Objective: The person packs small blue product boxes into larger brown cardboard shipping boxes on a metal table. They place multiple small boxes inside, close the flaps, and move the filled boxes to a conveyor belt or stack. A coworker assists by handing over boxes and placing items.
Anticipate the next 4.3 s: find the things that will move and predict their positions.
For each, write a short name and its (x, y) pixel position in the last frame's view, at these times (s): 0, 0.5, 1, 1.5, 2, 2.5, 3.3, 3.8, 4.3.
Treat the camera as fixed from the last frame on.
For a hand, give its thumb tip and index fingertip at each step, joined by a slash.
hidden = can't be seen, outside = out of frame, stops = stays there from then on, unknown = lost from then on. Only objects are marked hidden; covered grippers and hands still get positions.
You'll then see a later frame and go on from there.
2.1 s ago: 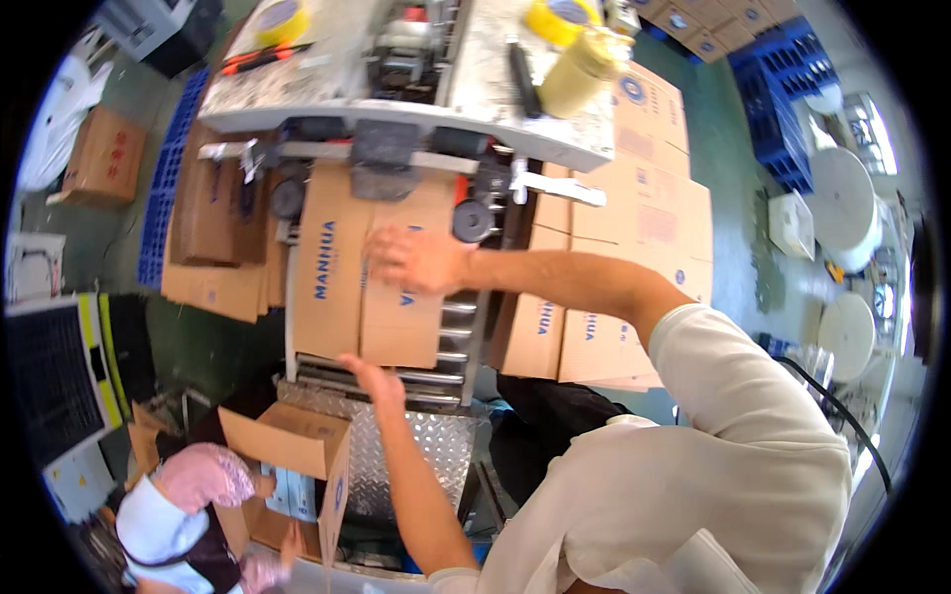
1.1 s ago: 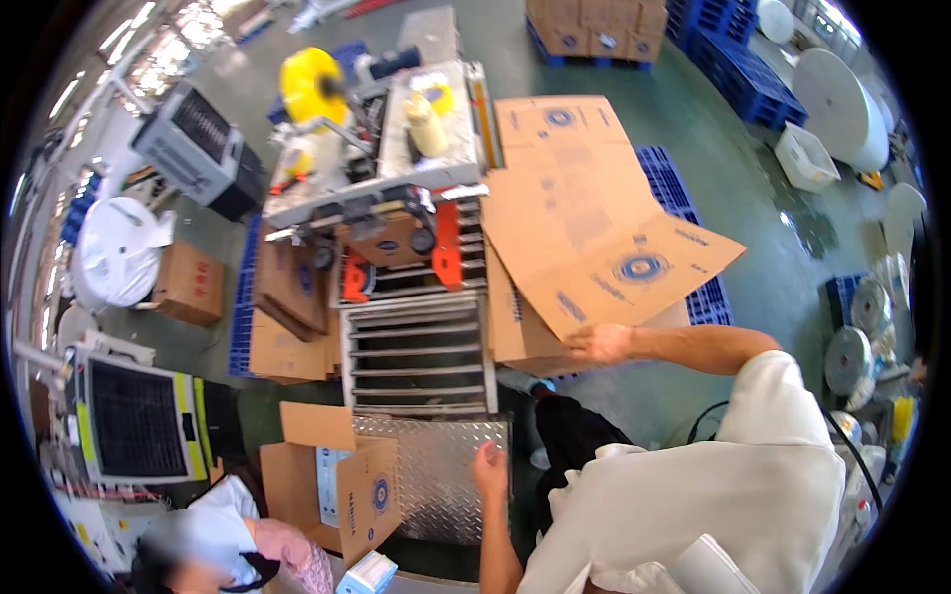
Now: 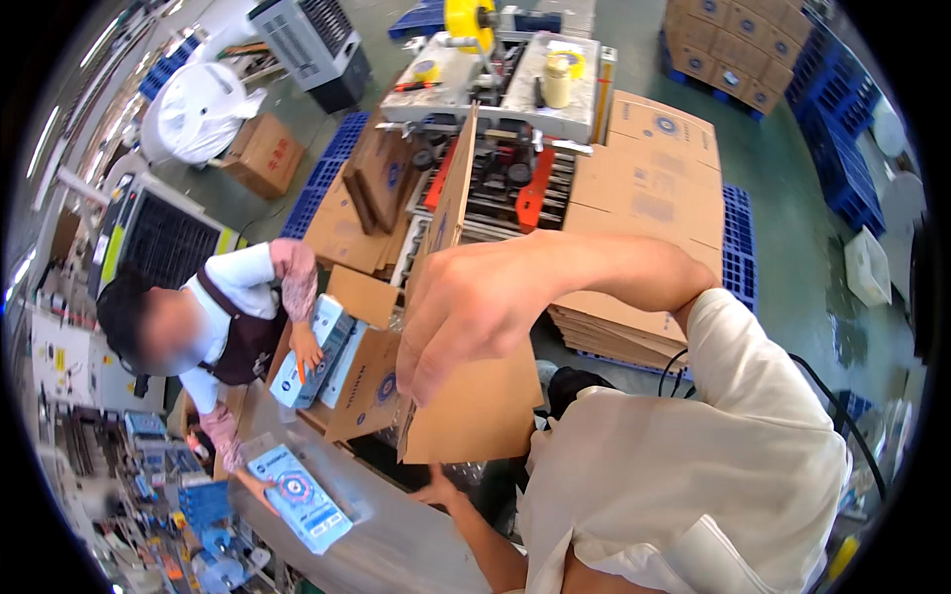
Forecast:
flattened brown MANHUA carton: (461, 319) (554, 311) (636, 316) (804, 366) (754, 336) stops
brown MANHUA cardboard box: (642, 223) (642, 223) (642, 223) (642, 223) (642, 223) (661, 254) (742, 242) (653, 226) (495, 376)
left hand: (427, 465)/(399, 492) (472, 388)/(476, 382) (569, 323)/(586, 312) (775, 316)/(772, 311) (617, 372)/(614, 369) (547, 483)/(549, 480) (584, 321)/(555, 305) (479, 388)/(470, 370) (503, 499)/(490, 491)
right hand: (440, 382)/(431, 398) (615, 511)/(595, 500) (721, 388)/(714, 381) (808, 454)/(818, 453) (720, 417)/(719, 420) (690, 328)/(693, 332) (792, 387)/(790, 364) (711, 355)/(716, 337) (472, 339)/(483, 316)

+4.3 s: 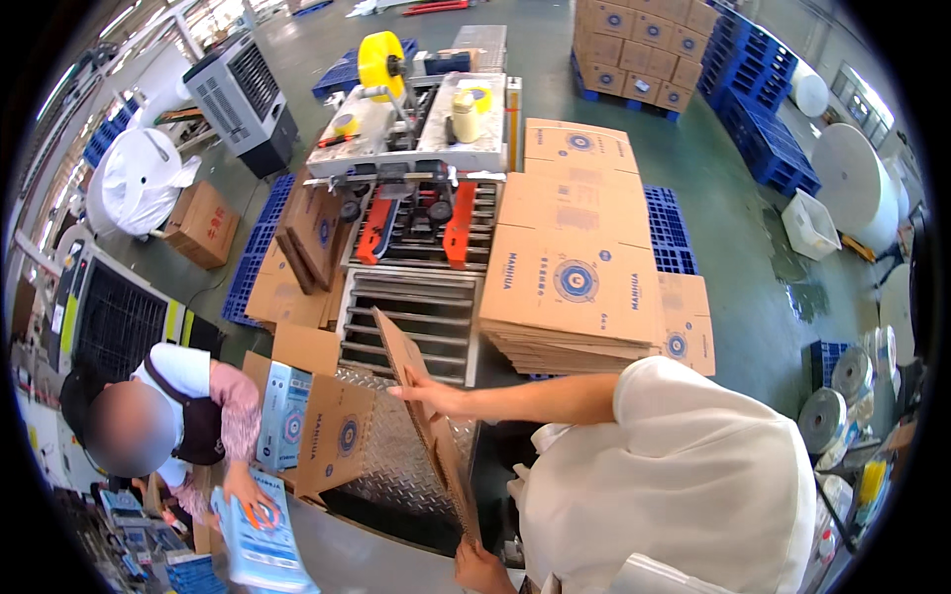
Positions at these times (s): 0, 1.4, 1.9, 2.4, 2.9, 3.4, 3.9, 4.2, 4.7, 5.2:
brown MANHUA cardboard box: (431, 423) (372, 474) (383, 452) (375, 427) (398, 469) (377, 413) (399, 420) (406, 436) (372, 509) (372, 509)
left hand: (479, 542)/(464, 537) (394, 551)/(404, 553) (406, 481)/(404, 475) (413, 471)/(381, 496) (385, 559)/(376, 561) (406, 510)/(408, 495) (424, 488)/(397, 496) (417, 492)/(401, 499) outside outside
right hand: (395, 390)/(405, 368) (415, 418)/(376, 405) (444, 432)/(423, 424) (408, 401)/(385, 387) (457, 400)/(460, 389) (469, 434)/(441, 411) (481, 330)/(458, 322) (474, 342)/(456, 333) (383, 509)/(366, 508) outside

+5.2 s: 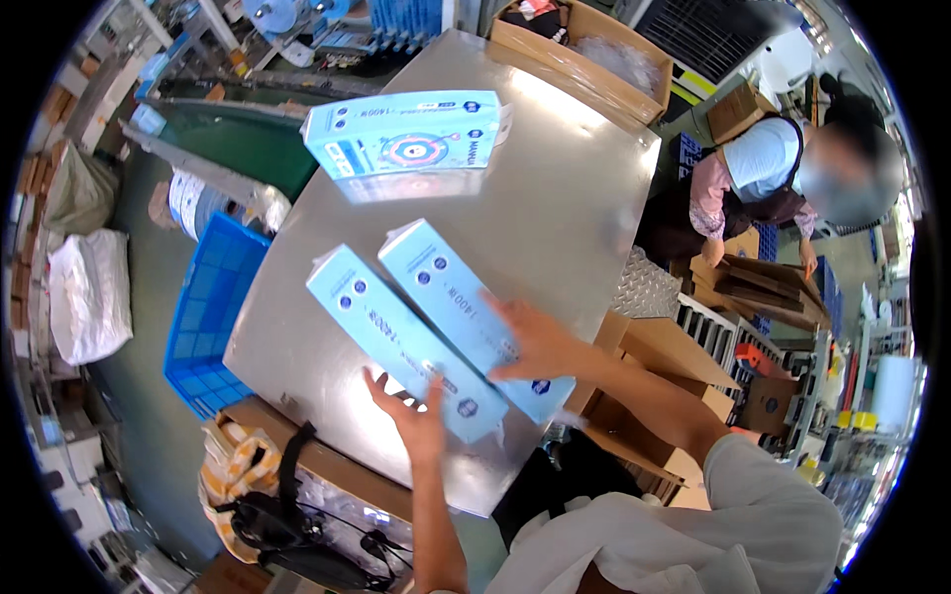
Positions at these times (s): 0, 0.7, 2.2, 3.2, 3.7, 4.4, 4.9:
light blue tissue pack: (475, 316) (740, 351) (630, 378) (603, 355) (613, 376) (626, 402) (626, 402)
light blue tissue pack: (404, 342) (704, 436) (608, 420) stops
light blue tissue pack: (404, 134) (404, 134) (477, 173) (576, 343) (676, 421) (633, 376) (640, 376)
left hand: (440, 377)/(375, 357) (686, 469)/(671, 445) (437, 198)/(445, 144) (558, 397)/(544, 352) (636, 431)/(655, 406) (613, 395)/(627, 363) (601, 390)/(602, 374)
right hand: (497, 354)/(488, 282) (731, 400)/(709, 366) (652, 419)/(666, 378) (608, 374)/(631, 341) (583, 402)/(587, 385) (642, 401)/(650, 383) (620, 406)/(616, 374)

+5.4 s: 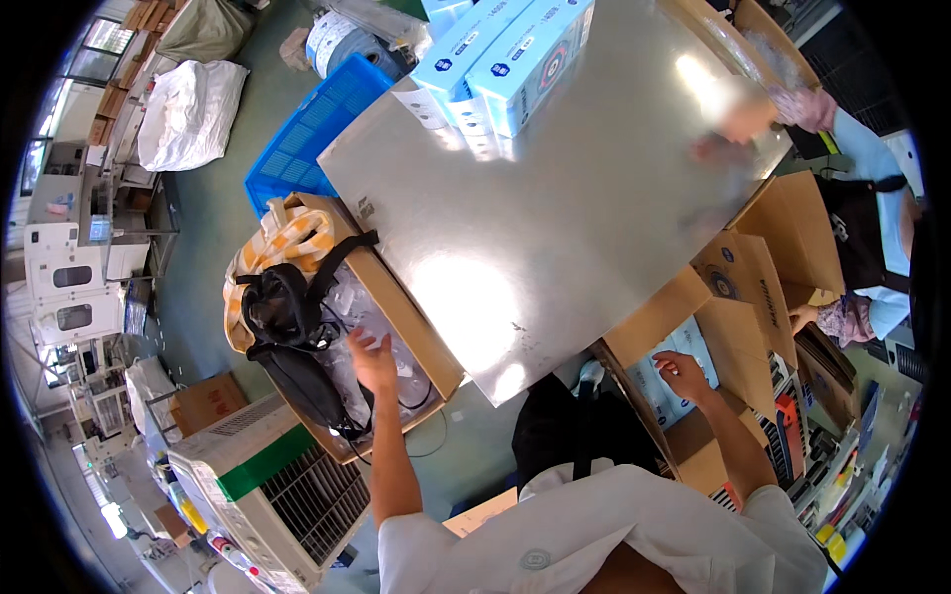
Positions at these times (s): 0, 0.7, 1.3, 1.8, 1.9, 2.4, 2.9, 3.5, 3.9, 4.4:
light blue tissue pack: hidden hidden (511, 22) (513, 22) (514, 15) (576, 124) (485, 207) (497, 197) (524, 248) (706, 332)
light blue tissue pack: hidden hidden outside outside outside (475, 15) (427, 216) (443, 222) (472, 286) (626, 426)
light blue tissue pack: hidden hidden outside outside outside outside outside (498, 78) (600, 169) (819, 308)
small clear plastic packet: (361, 330) (644, 395) (655, 386) hidden hidden hidden hidden hidden hidden hidden
left hand: (385, 341)/(361, 334) (620, 376)/(621, 377) (548, 335)/(547, 326) (518, 245)/(518, 233) (510, 206)/(508, 190) (517, 60)/(503, 38) (510, 298)/(474, 273) (447, 243)/(446, 237) (493, 318)/(479, 292) (643, 459)/(633, 430)
right hand: (664, 374)/(655, 361) (662, 403)/(657, 376) (653, 380)/(649, 375) (550, 93)/(554, 52) (545, 67)/(552, 20) (591, 189)/(629, 145) (481, 64)/(493, 30) (531, 148)/(535, 122) (579, 218)/(567, 181) (775, 363)/(760, 310)

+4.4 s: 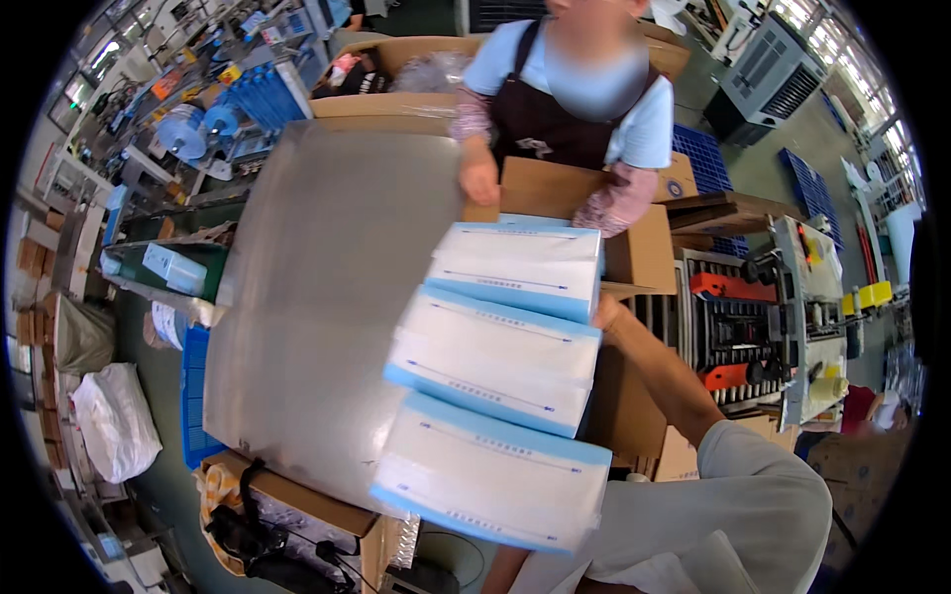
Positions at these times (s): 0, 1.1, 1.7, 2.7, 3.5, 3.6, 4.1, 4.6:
brown MANHUA cardboard box: (621, 401) (621, 401) (594, 368) (706, 321) (760, 324) (757, 332) (768, 339) (768, 339)
light blue tissue pack: (495, 356) (554, 394) (559, 383) hidden hidden hidden hidden hidden
light blue tissue pack: (490, 472) (557, 430) (562, 420) hidden hidden hidden hidden hidden
light blue tissue pack: (517, 267) (560, 351) (558, 344) hidden hidden hidden hidden hidden
left hand: (546, 478)/(519, 465) (517, 410)/(518, 375) (429, 377)/(421, 379) (592, 350)/(551, 331) (676, 305)/(658, 303) (672, 308)/(660, 316) (588, 447)/(588, 442) (544, 437)/(544, 431)
right hand: (574, 320)/(535, 291) (576, 429)/(571, 394) (663, 390)/(667, 389) (662, 367)/(666, 334) (712, 361)/(721, 340) (687, 400)/(702, 379) (613, 475)/(626, 453) (633, 471)/(643, 450)

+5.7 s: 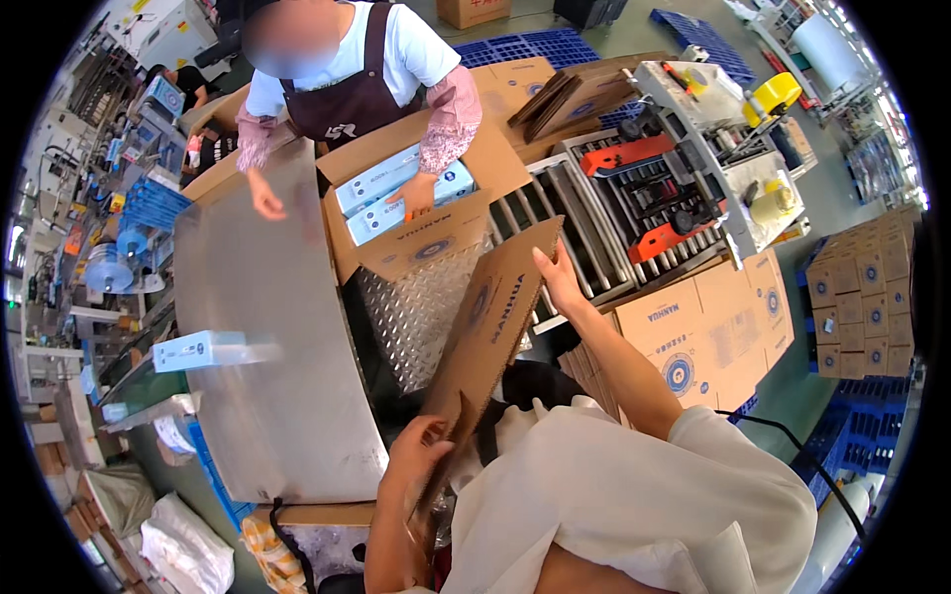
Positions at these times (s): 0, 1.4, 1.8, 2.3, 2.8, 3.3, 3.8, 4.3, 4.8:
brown MANHUA cardboard box: (478, 349) (454, 325) (472, 297) (437, 333) (510, 258) (498, 287) (442, 328) (442, 328) (449, 316)
light blue tissue pack: hidden (195, 360) (195, 360) (195, 360) (195, 360) (195, 360) (195, 360) (234, 346) (462, 344)
left hand: (445, 441)/(435, 435) (371, 346)/(372, 324) (426, 340)/(376, 326) (321, 356)/(311, 352) (461, 327)/(429, 308) (447, 341)/(420, 339) (211, 432)/(253, 437) (256, 443)/(268, 441) (402, 366)/(395, 371)
right hand: (532, 251)/(541, 229) (521, 361)/(505, 333) (523, 298)/(518, 257) (531, 311)/(531, 308) (486, 371)/(476, 357) (595, 263)/(592, 250) (456, 342)/(463, 338) (248, 350)/(218, 323) (527, 350)/(492, 324)

